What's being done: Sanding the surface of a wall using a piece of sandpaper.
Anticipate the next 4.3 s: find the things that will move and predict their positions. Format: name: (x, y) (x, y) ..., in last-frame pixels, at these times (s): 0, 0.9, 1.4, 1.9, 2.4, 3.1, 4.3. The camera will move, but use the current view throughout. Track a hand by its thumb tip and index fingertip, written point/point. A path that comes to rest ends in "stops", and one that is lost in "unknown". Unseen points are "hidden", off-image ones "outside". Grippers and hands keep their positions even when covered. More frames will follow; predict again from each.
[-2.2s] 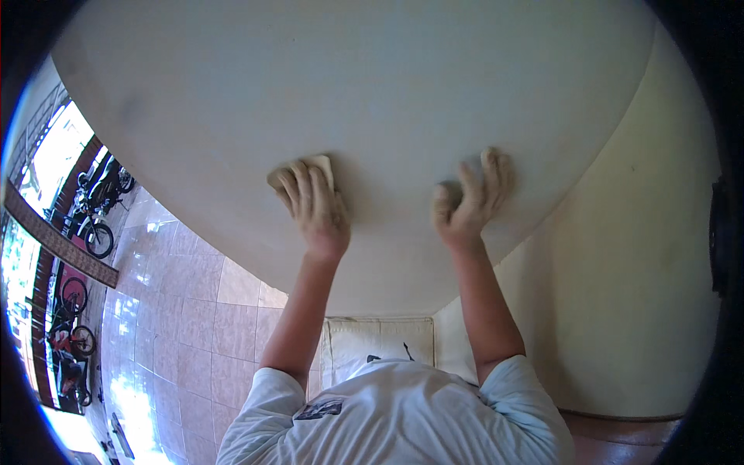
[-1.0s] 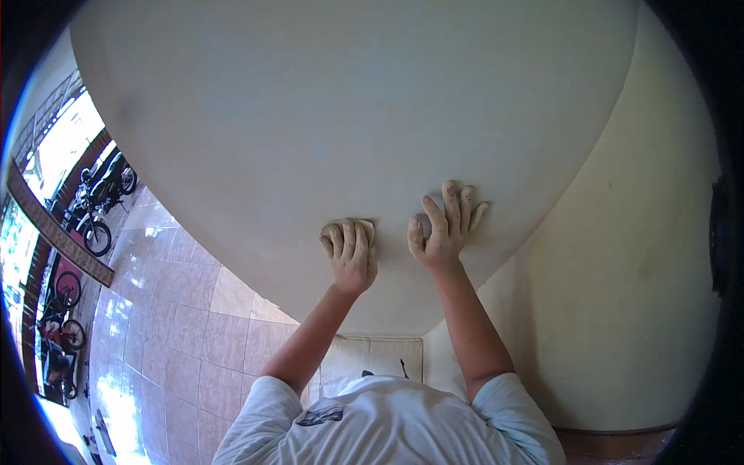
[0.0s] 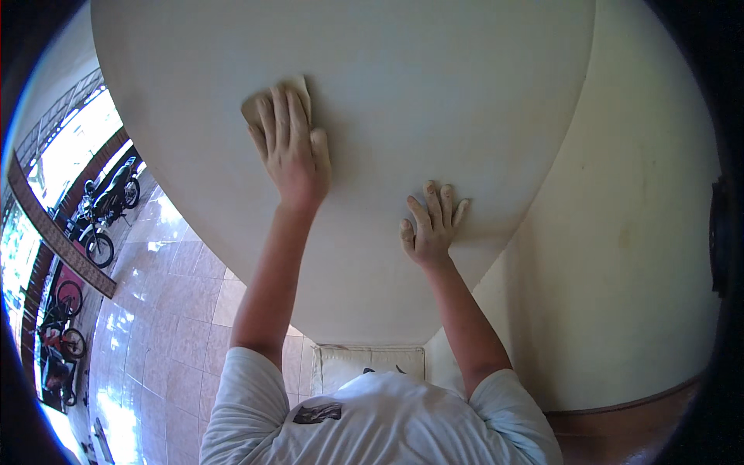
beige piece of sandpaper: (279, 105) (342, 220) (313, 166) (281, 108) (309, 173) (283, 173) (285, 144)
left hand: (318, 139)/(299, 102) (352, 228)/(349, 204) (339, 186)/(333, 158) (324, 140)/(310, 105) (338, 192)/(324, 165) (315, 195)/(299, 168) (317, 174)/(303, 140)
right hand: (407, 219)/(413, 196) (402, 230)/(407, 210) (406, 231)/(409, 212) (404, 231)/(409, 214) (406, 236)/(410, 217) (411, 236)/(418, 214) (427, 201)/(441, 174)

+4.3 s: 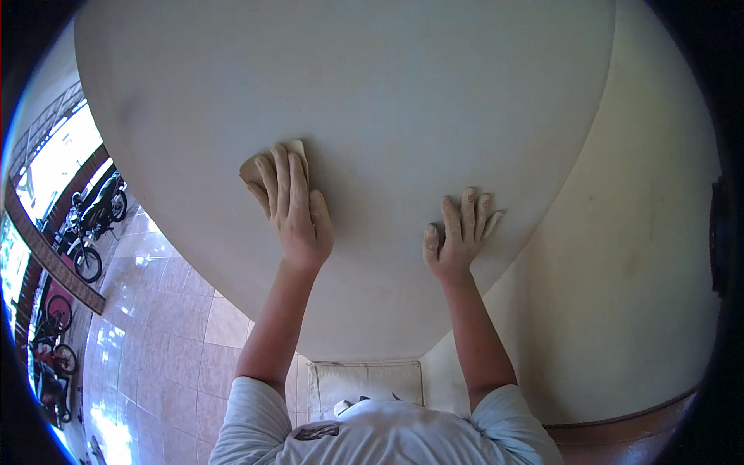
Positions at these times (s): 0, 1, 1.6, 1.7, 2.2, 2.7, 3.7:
beige piece of sandpaper: (277, 166) (289, 177) (274, 146) (299, 187) (255, 131) (276, 225) (225, 109)
left hand: (313, 200)/(297, 162) (324, 208)/(310, 175) (316, 186)/(305, 151) (329, 213)/(325, 182) (295, 172)/(286, 132) (295, 239)/(286, 215) (253, 142)/(237, 102)
right hand: (433, 227)/(448, 197) (430, 241)/(444, 216) (429, 248)/(441, 223) (428, 248)/(442, 224) (425, 253)/(438, 228) (423, 258)/(432, 235) (419, 259)/(426, 237)

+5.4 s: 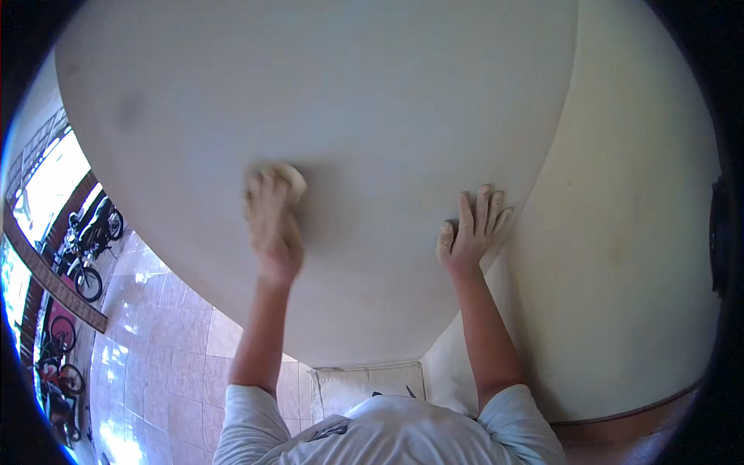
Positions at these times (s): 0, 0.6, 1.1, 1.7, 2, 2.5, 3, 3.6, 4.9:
beige piece of sandpaper: (278, 184) (223, 139) (247, 184) (295, 176) (272, 157) (307, 184) (391, 136) (468, 108) (509, 75)
left hand: (290, 212)/(292, 184) (258, 179)/(253, 144) (273, 209)/(258, 179) (307, 202)/(307, 171) (293, 190)/(291, 157) (304, 200)/(306, 169) (383, 169)/(413, 156) (374, 158)/(401, 122) (338, 66)/(340, 8)

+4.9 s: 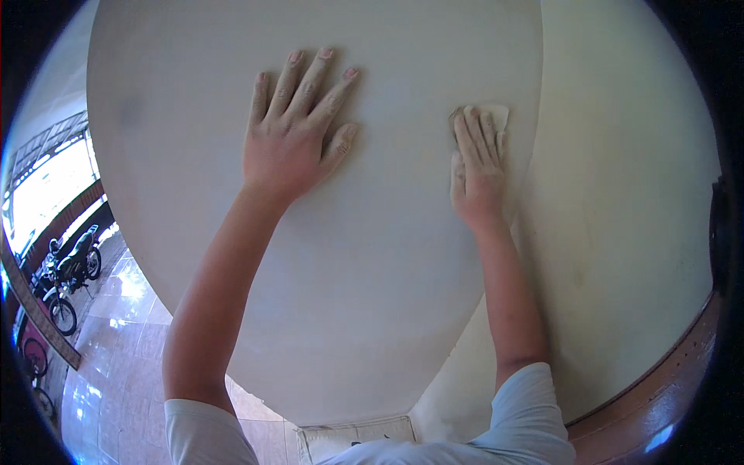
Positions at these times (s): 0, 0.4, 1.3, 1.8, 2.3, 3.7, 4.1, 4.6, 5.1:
beige piece of sandpaper: (480, 126) (488, 56) (480, 16) (493, 24) (518, 41) (517, 53) (527, 35) (523, 29) (514, 41)
left hand: (347, 120)/(355, 70) (351, 44)/outside (361, 34)/outside (373, 12)/outside (372, 10)/outside (431, 32)/outside unknown
right hand: (458, 149)/(458, 110) (463, 80)/(467, 44) (447, 16)/outside (460, 14)/outside (494, 33)/(502, 8) (496, 53)/(508, 30) (502, 36)/(506, 5) (499, 18)/outside (497, 45)/(505, 15)

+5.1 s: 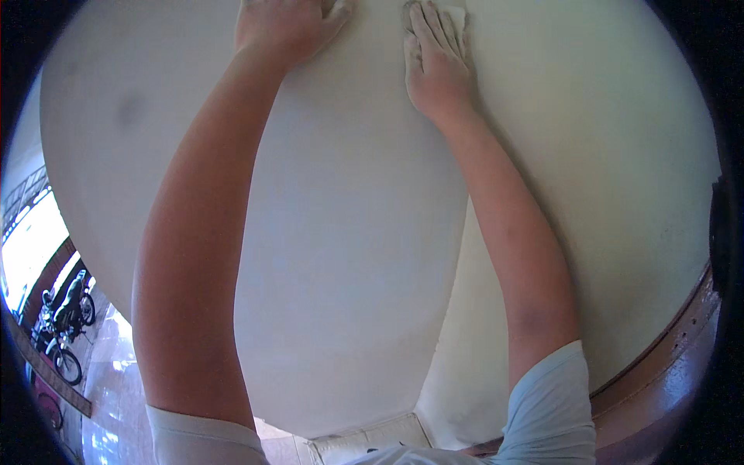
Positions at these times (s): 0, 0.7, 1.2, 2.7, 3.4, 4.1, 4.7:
beige piece of sandpaper: (438, 26) (440, 10) (445, 54) (442, 48) (373, 15) (246, 41) (251, 40)
right hand: (419, 34)/(425, 0) (418, 19)/outside (422, 72)/(430, 37) (407, 59)/(418, 21) (320, 24)/outside (253, 45)/(233, 12) (236, 53)/(215, 17)

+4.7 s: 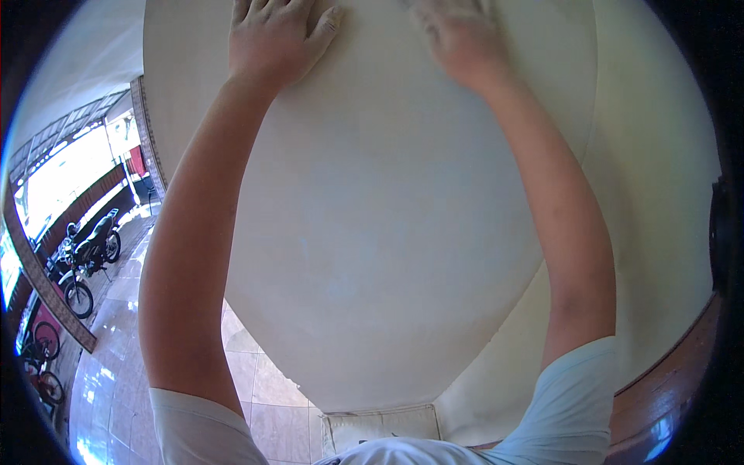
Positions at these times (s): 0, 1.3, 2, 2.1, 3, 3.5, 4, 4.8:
beige piece of sandpaper: (448, 3) hidden (465, 6) (530, 17) (507, 31) (515, 42) (470, 22) (494, 108)
left hand: (333, 5)/outside (302, 16)/outside (296, 25)/outside (325, 25)/outside (398, 14)/outside (391, 30)/outside (380, 35)/outside (377, 125)/(377, 73)

